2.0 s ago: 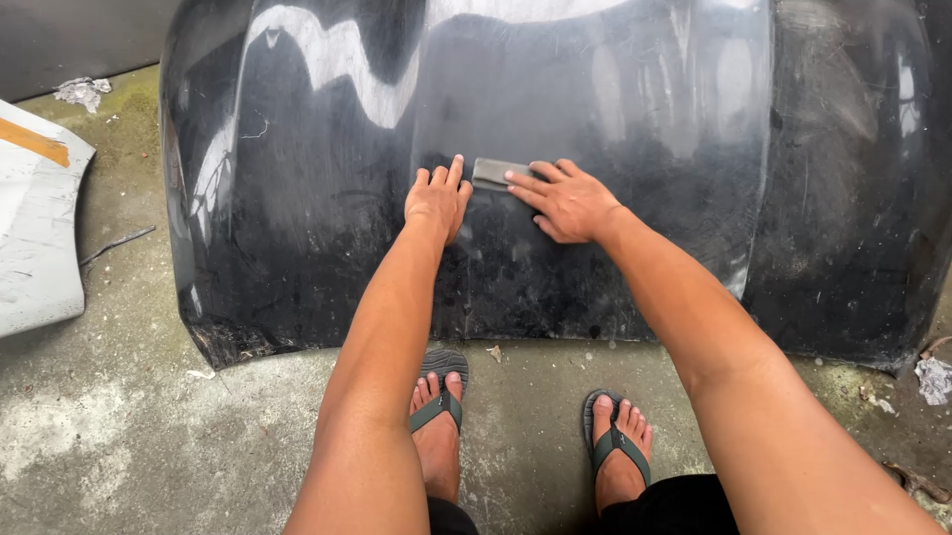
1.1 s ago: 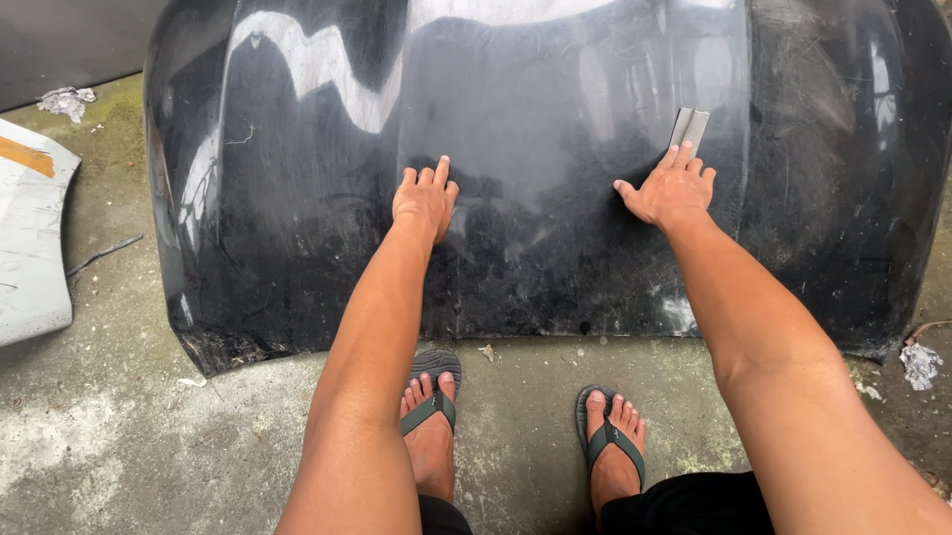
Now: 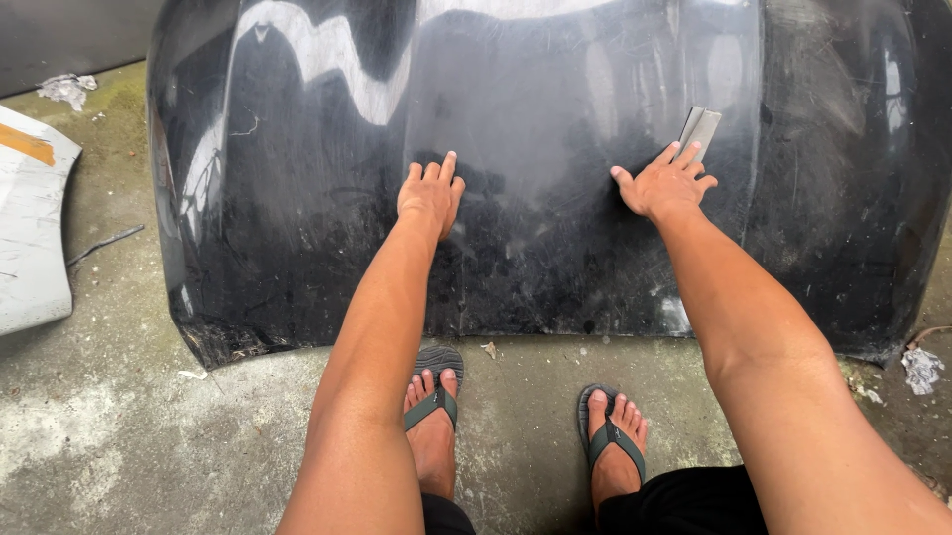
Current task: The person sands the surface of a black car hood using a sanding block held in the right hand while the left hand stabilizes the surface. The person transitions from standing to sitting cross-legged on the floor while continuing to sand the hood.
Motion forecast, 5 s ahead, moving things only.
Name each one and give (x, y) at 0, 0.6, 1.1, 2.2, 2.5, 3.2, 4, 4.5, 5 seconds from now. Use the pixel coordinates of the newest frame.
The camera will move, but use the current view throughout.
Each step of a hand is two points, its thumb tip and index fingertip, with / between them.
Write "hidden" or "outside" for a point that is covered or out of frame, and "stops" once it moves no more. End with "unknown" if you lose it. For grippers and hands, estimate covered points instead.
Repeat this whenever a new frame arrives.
gray folded sandpaper block: (698, 134) (666, 119) (515, 155) (499, 159) (650, 113) (491, 168) (633, 106) (546, 126) (677, 121)
right hand: (617, 170)/(675, 148) (592, 165)/(645, 135) (540, 216)/(521, 176) (510, 230)/(509, 177) (608, 162)/(641, 132) (513, 224)/(501, 183) (574, 158)/(617, 128) (551, 193)/(553, 149) (617, 158)/(661, 140)

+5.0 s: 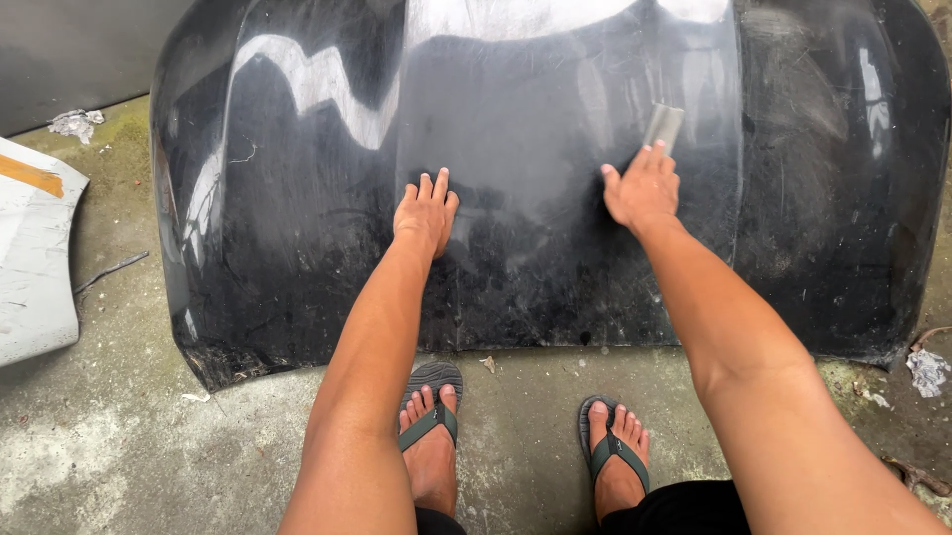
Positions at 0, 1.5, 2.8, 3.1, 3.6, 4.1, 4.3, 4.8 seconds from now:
gray folded sandpaper block: (662, 131) (485, 180) (399, 166) (539, 98) (721, 146) (600, 108) (493, 118) (550, 123)
left hand: (429, 229)/(450, 197) (429, 231)/(448, 197) (388, 230)/(365, 179) (394, 224)/(383, 181) (424, 220)/(430, 184) (436, 246)/(449, 200) (424, 238)/(439, 196) (433, 230)/(448, 196)
right hand: (605, 169)/(648, 150) (510, 241)/(497, 197) (430, 224)/(413, 181) (526, 164)/(544, 124) (675, 188)/(713, 170) (562, 166)/(596, 131) (489, 189)/(501, 144) (551, 190)/(556, 151)

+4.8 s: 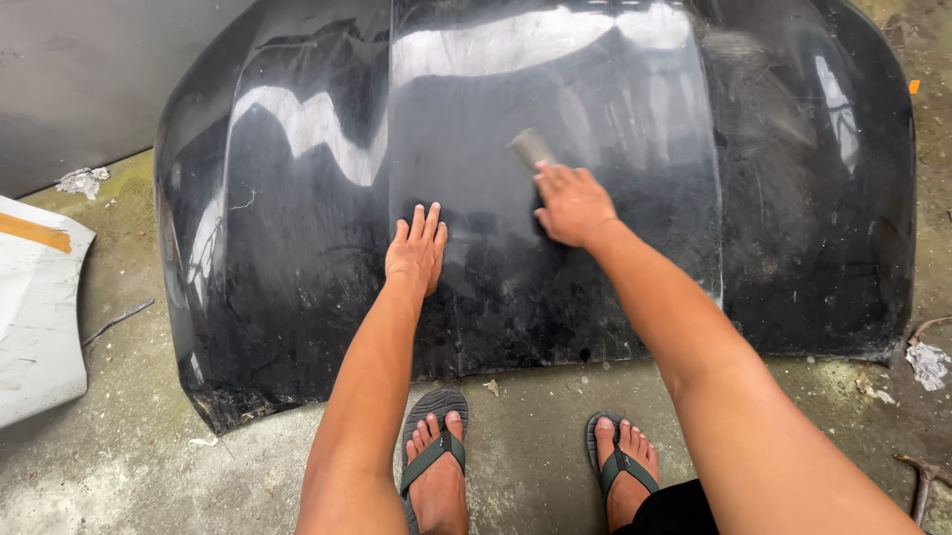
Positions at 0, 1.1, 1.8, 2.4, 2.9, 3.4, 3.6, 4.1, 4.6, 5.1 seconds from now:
gray folded sandpaper block: (533, 152) (491, 152) (669, 156) (580, 139) (489, 198) (705, 166) (639, 146) (423, 287) (463, 125) (430, 143)
left hand: (429, 260)/(441, 227) (420, 265)/(434, 230) (428, 258)/(441, 224) (422, 264)/(437, 229) (422, 261)/(440, 219) (424, 259)/(440, 221) (424, 262)/(441, 220) (393, 248)/(399, 204) (355, 280)/(360, 235) (366, 282)/(377, 234)
right hand: (539, 214)/(541, 177) (486, 219)/(490, 167) (623, 197)/(659, 168) (538, 194)/(572, 155) (510, 250)/(494, 209) (643, 177)/(689, 178) (582, 182)/(628, 161) (471, 322)/(436, 292) (453, 175)/(467, 144) (427, 199)/(434, 157)

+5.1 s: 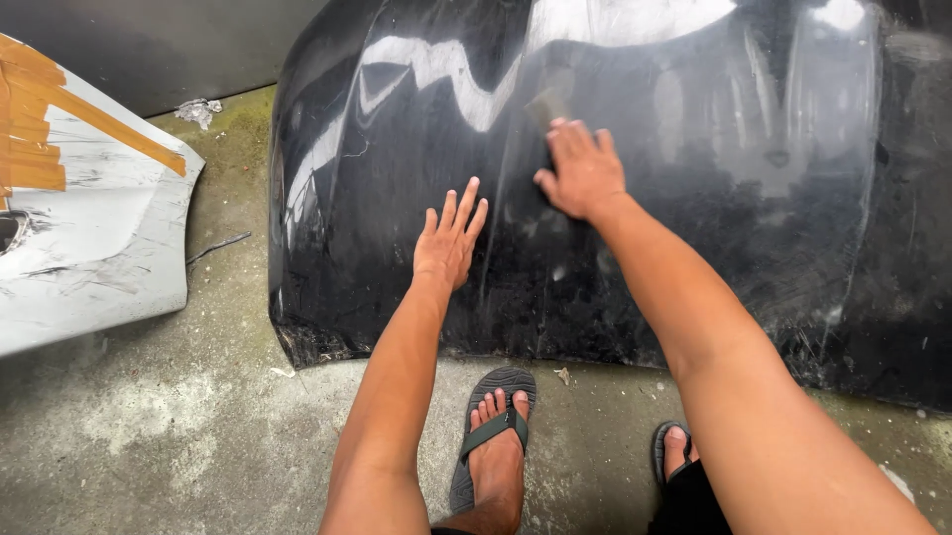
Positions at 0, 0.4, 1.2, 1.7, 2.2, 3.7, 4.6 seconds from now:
gray folded sandpaper block: (552, 116) (746, 141) (690, 141) (736, 127) (743, 132) (733, 139) (726, 128)
left hand: (462, 249)/(483, 202) (463, 248)/(476, 216) (612, 241)/(653, 203) (544, 236)/(578, 188) (534, 225)/(561, 183) (506, 198)/(495, 174) (521, 204)/(526, 173)
right hand: (537, 174)/(551, 131) (714, 188)/(743, 158) (672, 214)/(689, 161) (705, 183)/(729, 150) (694, 183)/(727, 147) (704, 183)/(725, 153) (688, 174)/(715, 143)

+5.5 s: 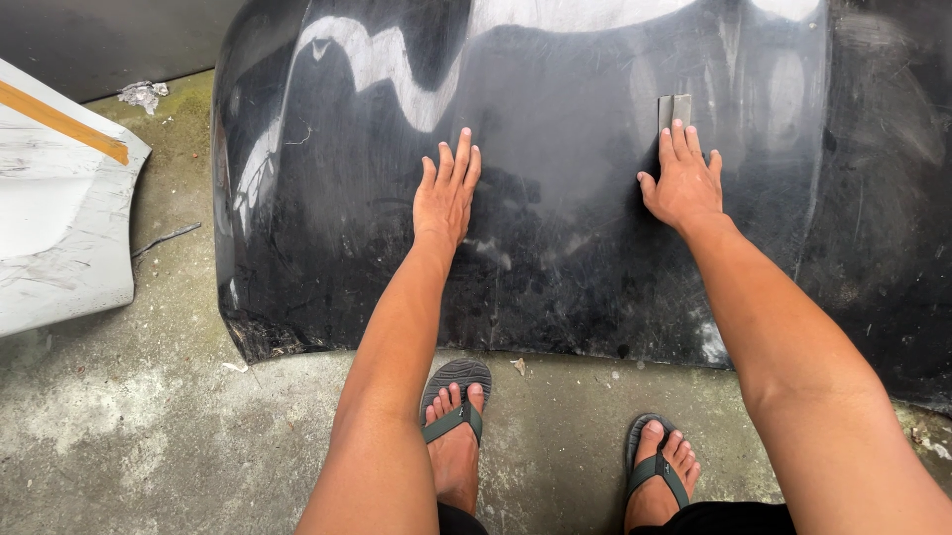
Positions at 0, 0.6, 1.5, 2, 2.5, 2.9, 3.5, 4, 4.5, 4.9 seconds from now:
gray folded sandpaper block: (675, 120) (673, 121) (674, 125) (587, 173) (617, 132) (748, 149) (597, 148) (681, 137) (740, 147) (736, 145)
left hand: (463, 197)/(474, 151) (465, 195)/(477, 153) (513, 226)/(542, 198) (507, 240)/(535, 199) (501, 249)/(528, 206) (497, 249)/(520, 214) (500, 244)/(518, 216) (500, 247)/(517, 216) (502, 238)/(518, 215) (499, 241)/(525, 205)
right hand: (642, 175)/(667, 134) (641, 169)/(665, 126) (633, 190)/(653, 144) (600, 237)/(589, 208) (608, 192)/(617, 146) (683, 178)/(735, 158) (580, 216)/(591, 164) (649, 191)/(673, 147) (682, 179)/(727, 158) (683, 185)/(724, 156)

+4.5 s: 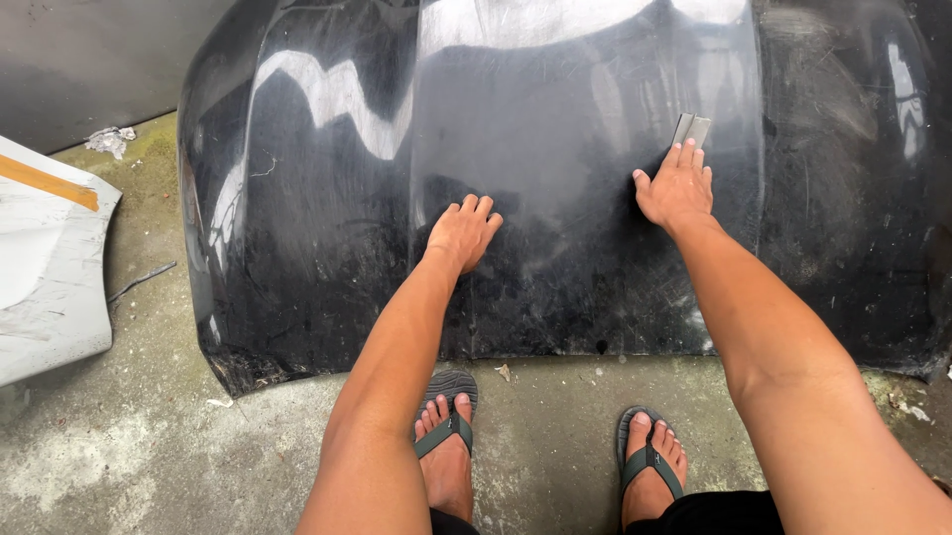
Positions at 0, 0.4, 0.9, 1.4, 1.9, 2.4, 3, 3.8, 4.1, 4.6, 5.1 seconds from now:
right hand: (638, 174)/(679, 150) (640, 179)/(676, 148) (639, 183)/(675, 150) (641, 184)/(676, 150) (641, 185)/(676, 150) (639, 182)/(677, 150) (654, 189)/(677, 149) (663, 196)/(679, 150) (649, 191)/(676, 150) stops

